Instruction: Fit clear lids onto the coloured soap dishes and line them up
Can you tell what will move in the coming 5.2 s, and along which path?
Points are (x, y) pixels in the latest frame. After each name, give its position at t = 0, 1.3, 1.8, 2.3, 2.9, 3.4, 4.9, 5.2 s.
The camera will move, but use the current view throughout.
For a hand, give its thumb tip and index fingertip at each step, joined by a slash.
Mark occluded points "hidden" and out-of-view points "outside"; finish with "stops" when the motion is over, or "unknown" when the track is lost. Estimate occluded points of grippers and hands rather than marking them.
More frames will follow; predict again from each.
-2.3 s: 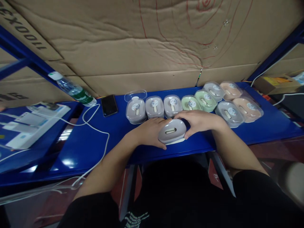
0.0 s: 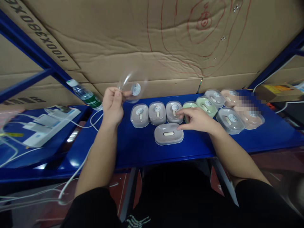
clear lid with sticker: (133, 87) (168, 132) stops
left hand: (119, 90)/(121, 95) (161, 147)/(166, 123) (159, 143)/(166, 123) (158, 143)/(165, 124) (159, 137)/(160, 117) (161, 133)/(158, 111) (152, 122)/(145, 106) (146, 117)/(137, 104)
right hand: (175, 131)/(174, 114) (173, 146)/(163, 126) (173, 147)/(162, 126) (173, 148)/(163, 125) (171, 137)/(168, 111) (171, 137)/(168, 115) stops

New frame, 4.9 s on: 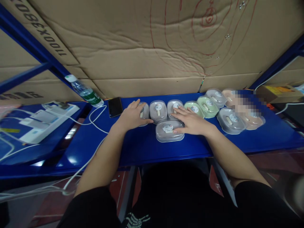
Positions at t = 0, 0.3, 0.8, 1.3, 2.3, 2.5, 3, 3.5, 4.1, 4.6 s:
purple soap dish body: (143, 114) (138, 114) (137, 115) (137, 115) (139, 115) (138, 115) (136, 111) (128, 95) (125, 92) (132, 94)
clear lid with sticker: (142, 111) (138, 110) (131, 101) (129, 96) (147, 99) stops
cream soap dish base: hidden hidden hidden hidden hidden hidden hidden hidden (158, 88) (164, 97)
left hand: (152, 121)/(146, 104) (147, 115)/(138, 102) (138, 101)/(133, 95) (111, 89)/(129, 92) (149, 114)/(140, 104) (149, 117)/(138, 104) (143, 116)/(136, 101) (141, 102)/(120, 83) (139, 100)/(115, 79) (147, 107)/(122, 82)
right hand: (171, 134)/(169, 115) (171, 134)/(169, 114) (172, 134)/(169, 115) (150, 94)/(148, 85) (154, 97)/(161, 96) (153, 97)/(160, 99) (149, 90)/(156, 95) (134, 97)/(138, 97) (160, 88)/(160, 90) (172, 100)/(168, 100)

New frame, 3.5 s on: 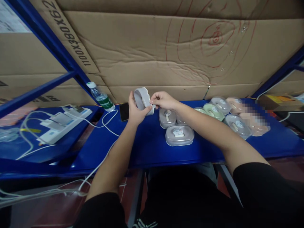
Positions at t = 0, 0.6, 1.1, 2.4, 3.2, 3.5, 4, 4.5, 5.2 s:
clear lid with sticker: (179, 133) (179, 133) (179, 133) (179, 133) (179, 133) (181, 133) (178, 119) (143, 99) (153, 97)
purple soap dish body: (143, 101) (142, 98) (147, 100) (191, 102) (192, 103) (195, 102) stops
cream soap dish base: hidden (167, 95) (171, 103) (175, 104) stops
left hand: (153, 107)/(135, 90) (153, 105)/(133, 86) (159, 112)/(138, 89) (180, 148)/(183, 132) (180, 152)/(182, 130) (179, 146)/(183, 127) (179, 133)/(176, 113) (144, 104)/(132, 96) (153, 103)/(153, 105)
right hand: (147, 103)/(151, 103) (170, 95)/(169, 97) (179, 106)/(176, 106) (194, 106)/(192, 107) (192, 95)/(191, 97) (189, 106)/(188, 109) (190, 108)/(185, 108) (175, 132)/(172, 128) (176, 127)/(173, 125)

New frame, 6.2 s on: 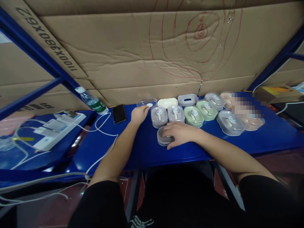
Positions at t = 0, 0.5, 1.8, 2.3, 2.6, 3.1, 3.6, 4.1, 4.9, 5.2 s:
purple soap dish body: (169, 136) (169, 136) (161, 136) (163, 137) (168, 140) (162, 112) (150, 106) (137, 98) (137, 98) (140, 99)
cream soap dish base: hidden hidden hidden hidden hidden hidden hidden (165, 90) (164, 102) (165, 101)
left hand: (148, 108)/(148, 108) (148, 108)/(148, 107) (164, 136)/(166, 120) (165, 153)/(168, 130) (164, 153)/(170, 133) (169, 128)/(155, 101) (160, 117)/(156, 105) (147, 108)/(141, 100) stops
right hand: (167, 150)/(164, 140) (166, 148)/(164, 141) (164, 142)/(162, 142) (164, 149)/(166, 146) (166, 134)/(169, 131) (166, 120)/(169, 120) unknown

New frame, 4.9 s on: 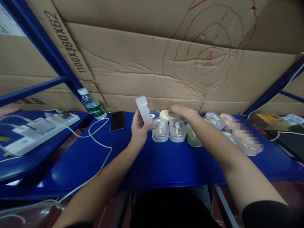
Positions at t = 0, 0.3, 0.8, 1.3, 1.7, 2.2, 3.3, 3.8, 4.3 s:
purple soap dish body: (143, 110) (146, 111) (159, 113) (191, 113) (188, 113) (190, 114) (195, 117) stops
purple soap dish body: (160, 131) (160, 131) (160, 131) (164, 130) (164, 131) (164, 130) (162, 129) (169, 128) (183, 129)
left hand: (151, 120)/(145, 109) (153, 122)/(146, 109) (171, 138)/(151, 110) (167, 138)/(162, 125) (166, 137)/(161, 125) (165, 137)/(161, 124) (161, 133)/(156, 121) (159, 131)/(159, 115) (154, 126)/(148, 105)
right hand: (171, 115)/(170, 116) (172, 114)/(172, 116) (166, 122)/(172, 124) (195, 116)/(193, 116) (193, 116)/(190, 117) (194, 116)/(190, 113) (185, 149)/(184, 131) (162, 127)/(169, 110) (172, 128)/(177, 107)

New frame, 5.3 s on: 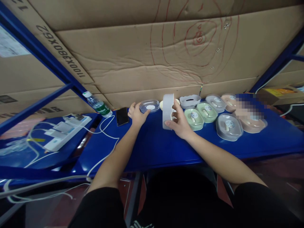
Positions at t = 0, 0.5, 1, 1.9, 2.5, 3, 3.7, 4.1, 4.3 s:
purple soap dish body: (168, 111) (153, 113) (146, 109) (149, 108) (187, 94) (189, 98) stops
cream soap dish base: (176, 108) (162, 113) (160, 100) (168, 103) stops
left hand: (149, 110)/(142, 104) (160, 125)/(157, 103) (151, 112)/(138, 99) (157, 113)/(136, 99) (164, 118)/(146, 99) (166, 120)/(152, 100) stops
right hand: (162, 121)/(172, 95) (158, 129)/(159, 107) (164, 110)/(159, 97) (160, 108)/(157, 104) (194, 97)/(190, 96) (198, 99)/(196, 95) (198, 98)/(195, 98) stops

